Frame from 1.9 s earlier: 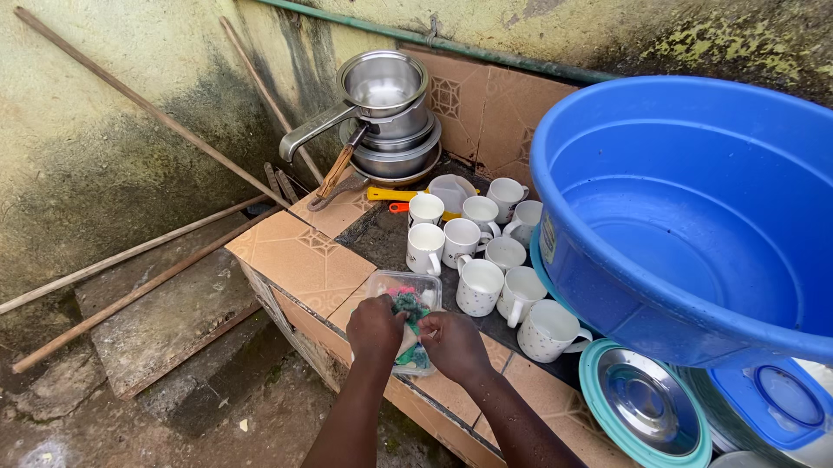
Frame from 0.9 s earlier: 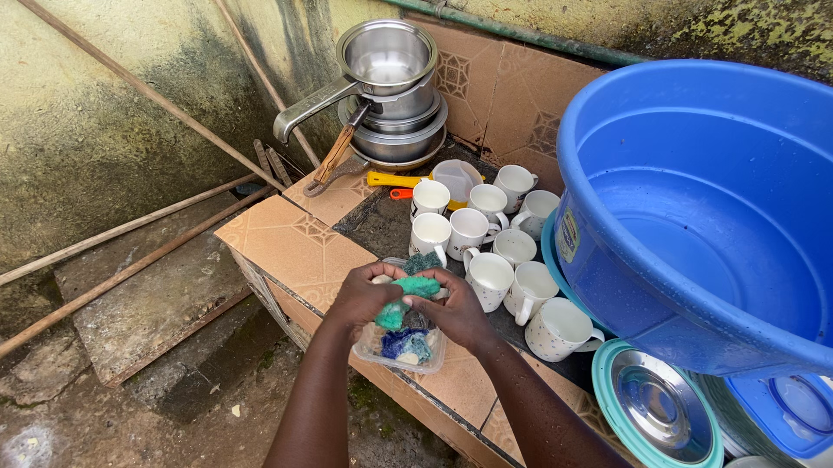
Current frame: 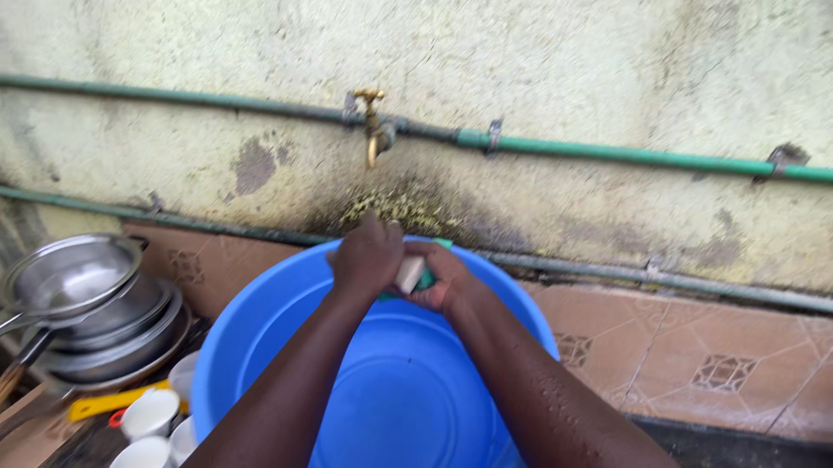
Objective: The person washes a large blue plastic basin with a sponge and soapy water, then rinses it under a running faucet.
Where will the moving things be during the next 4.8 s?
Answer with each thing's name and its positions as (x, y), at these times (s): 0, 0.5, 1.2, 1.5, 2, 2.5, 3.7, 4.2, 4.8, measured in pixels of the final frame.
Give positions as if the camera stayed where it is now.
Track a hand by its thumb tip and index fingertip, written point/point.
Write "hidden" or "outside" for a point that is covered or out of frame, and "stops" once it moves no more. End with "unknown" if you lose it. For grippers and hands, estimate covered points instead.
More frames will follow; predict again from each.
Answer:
green sponge: (427, 270) (391, 233) (374, 262) (365, 280) (378, 267) (358, 278) (371, 280) (397, 291) (365, 299)
cream bar of soap: (410, 273) (378, 244) (359, 268) (360, 276) (395, 277) hidden (429, 273) (423, 276) (413, 279)
brass faucet handle: (370, 95) (347, 112) (343, 109) (364, 105) (364, 105) (364, 105) (364, 105) (364, 105) hidden
left hand: (395, 223)/(370, 214) (374, 109)/(344, 130) (336, 103)/(341, 127) (350, 231)/(346, 247) (407, 270)/(397, 263) (411, 272)/(406, 263) (421, 266)/(414, 260) (396, 279)/(393, 270) (433, 271)/(415, 265)
right hand: (401, 236)/(390, 244) (371, 239)/(369, 223) (354, 258)/(355, 247) (358, 261)/(349, 265) (411, 255)/(380, 251) (402, 257)/(380, 243) (416, 260)/(393, 256) (425, 270)/(392, 282) (402, 260)/(390, 261)

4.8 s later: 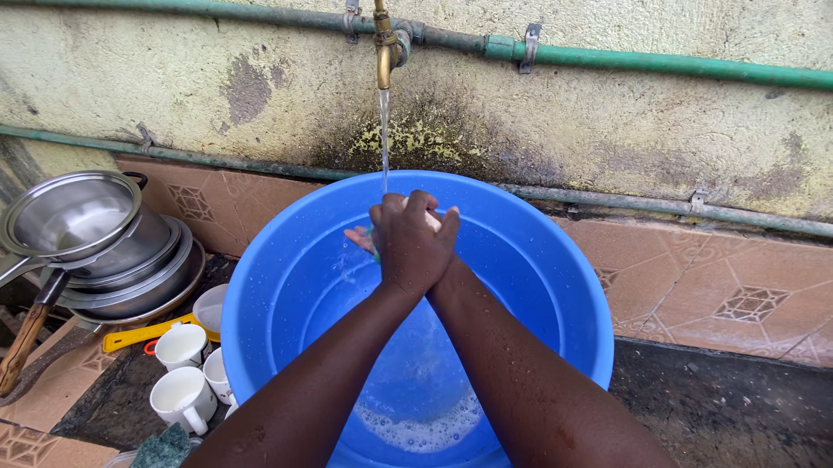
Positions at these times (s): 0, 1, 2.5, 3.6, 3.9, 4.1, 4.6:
green sponge: (376, 242) (411, 202) (382, 178) hidden hidden (414, 232) (586, 269)
cream bar of soap: (431, 222) hidden (362, 138) (436, 186) (379, 226) (388, 278) (601, 353)
left hand: (454, 213)/(433, 206) (434, 205)/(405, 206) outside/(349, 5) (466, 184)/(445, 180) (411, 211)/(383, 206) (424, 255)/(396, 242) (600, 292)/(564, 265)
right hand: (416, 197)/(403, 199) (451, 174)/(407, 177) (355, 114)/(363, 115) (445, 158)/(427, 161) (407, 218)/(387, 209) (432, 230)/(407, 217) (613, 260)/(562, 250)

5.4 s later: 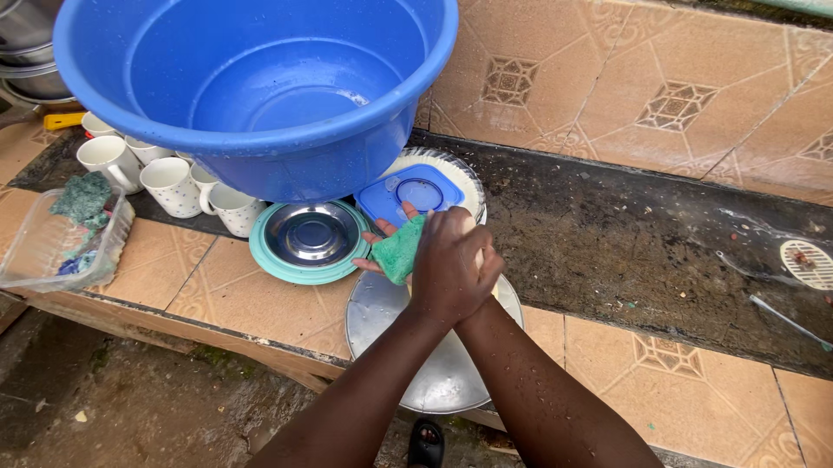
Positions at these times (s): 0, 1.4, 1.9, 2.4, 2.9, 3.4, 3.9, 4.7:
large blue plastic basin: (260, 72) (260, 72) (260, 72) (260, 72) (260, 72) (313, 35) (466, 78) (656, 139)
green sponge: (400, 250) (353, 249) (265, 235) (201, 249) (19, 114) (209, 148) hidden hidden
cream bar of soap: (475, 254) (325, 234) (313, 223) (160, 233) (58, 239) (58, 239) (58, 239) hidden
left hand: (492, 256)/(485, 241) (337, 231)/(316, 220) (343, 219)/(324, 198) (120, 216)/(105, 237) (35, 100)/(37, 98) (192, 83)/(183, 81) (340, 96)/(323, 92) (520, 254)/(502, 246)
right hand: (442, 207)/(400, 198) (383, 222)/(360, 229) (330, 182)/(274, 186) (218, 208)/(175, 220) (47, 77)/(57, 90) (385, 45)/outside (598, 159)/(597, 162) (788, 147)/outside

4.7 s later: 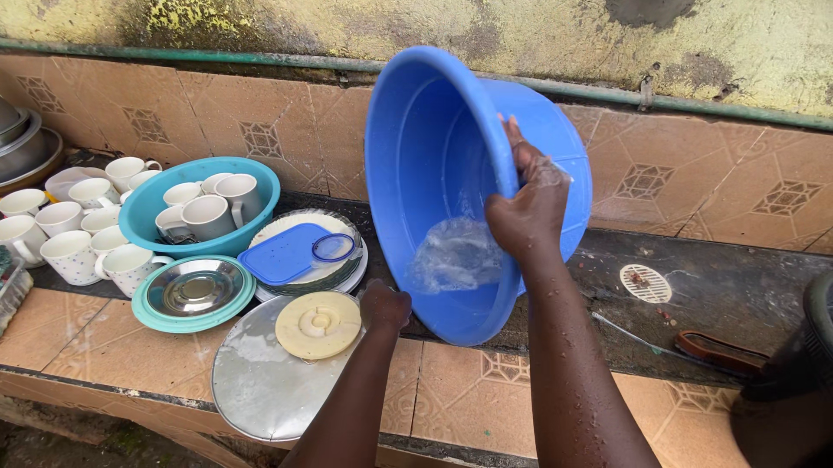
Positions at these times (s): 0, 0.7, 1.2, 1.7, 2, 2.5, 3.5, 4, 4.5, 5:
large blue plastic basin: (469, 195) (440, 192) (444, 192) (444, 202) (463, 200) (470, 200) (407, 203) (400, 201) (400, 191) (452, 192)
green sponge: hidden (508, 317) (501, 224) (511, 214) (540, 284) (532, 290) (473, 286) (509, 241) (467, 265) (416, 269)
left hand: (400, 294)/(387, 290) (517, 331)/(516, 288) (526, 219)/(524, 218) (502, 171)/(525, 177) (528, 294)/(538, 282) (530, 315)/(529, 279) (473, 283)/(470, 271) (505, 250)/(502, 233) (465, 277)/(466, 259) (440, 288)/(426, 263)
right hand: (504, 194)/(509, 148) (505, 185)/(481, 121) (513, 210)/(513, 182) (522, 257)/(543, 205) (566, 208)/(568, 145) (576, 194)/(586, 172) (514, 270)/(524, 276) (517, 287)/(520, 285) (519, 263)/(526, 256) (576, 219)/(566, 209)

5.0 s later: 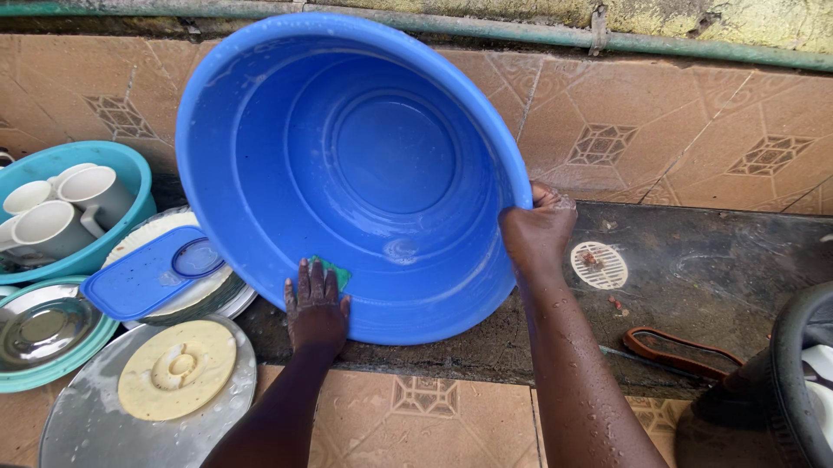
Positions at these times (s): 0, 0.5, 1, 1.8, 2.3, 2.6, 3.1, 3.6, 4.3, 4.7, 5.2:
large blue plastic basin: (354, 179) (345, 180) (358, 183) (346, 191) (323, 188) (358, 180) (329, 181) (362, 191) (331, 193) (306, 196) (281, 184)
green sponge: (328, 274) (438, 297) (483, 190) (479, 254) (393, 273) (456, 298) (461, 304) (466, 312) (356, 312) (425, 299) (435, 265)
left hand: (359, 296)/(342, 264) (432, 336)/(435, 283) (474, 168)/(472, 139) (473, 267)/(478, 242) (399, 288)/(400, 259) (453, 308)/(459, 279) (467, 328)/(454, 271) (469, 343)/(461, 283) (374, 332)/(374, 299) (445, 319)/(433, 276) (451, 283)/(427, 234)
right hand: (513, 215)/(500, 201) (485, 196)/(496, 176) (483, 233)/(502, 187) (498, 246)/(524, 244) (496, 250)/(515, 249) (496, 252)/(512, 248) (482, 238)/(498, 220) (502, 183)/(514, 175) (490, 208)/(517, 181) (472, 204)/(486, 183) (464, 249)/(463, 242)

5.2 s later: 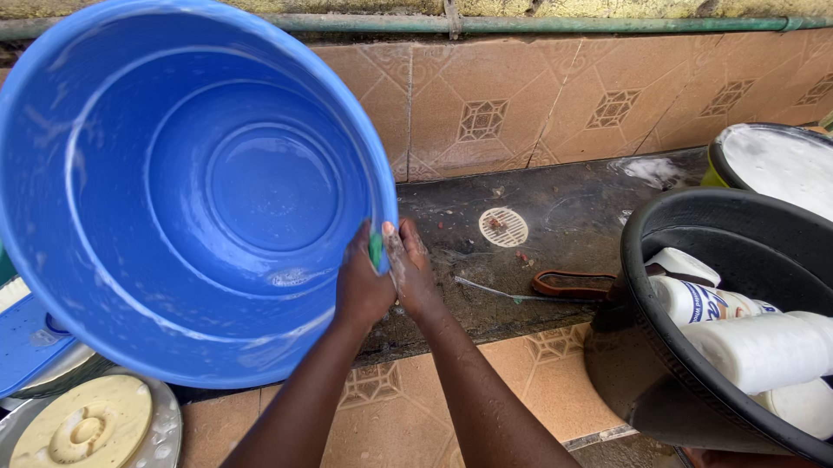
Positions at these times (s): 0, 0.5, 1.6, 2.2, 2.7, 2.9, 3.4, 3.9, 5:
large blue plastic basin: (202, 192) (261, 196) (245, 189) (257, 194) (297, 220) (292, 222) (270, 262) (260, 248) (287, 263)
green sponge: (375, 247) (315, 322) (381, 226) (333, 294) (311, 305) (245, 237) (350, 267) (372, 286) (286, 255)
left hand: (393, 260)/(362, 220) (336, 332)/(334, 310) (383, 237)/(381, 224) (336, 304)/(335, 294) (319, 322)/(337, 303) (253, 273)/(260, 255) (330, 263)/(344, 248) (347, 309)/(362, 294) (292, 268)/(293, 267)
right hand: (399, 226)/(397, 221) (418, 219)/(438, 209) (402, 222)/(418, 201) (411, 211)/(421, 189) (446, 191)/(453, 178) (442, 194)/(443, 179) (425, 192)/(428, 180) (375, 176)/(360, 142) (382, 306)/(344, 248)

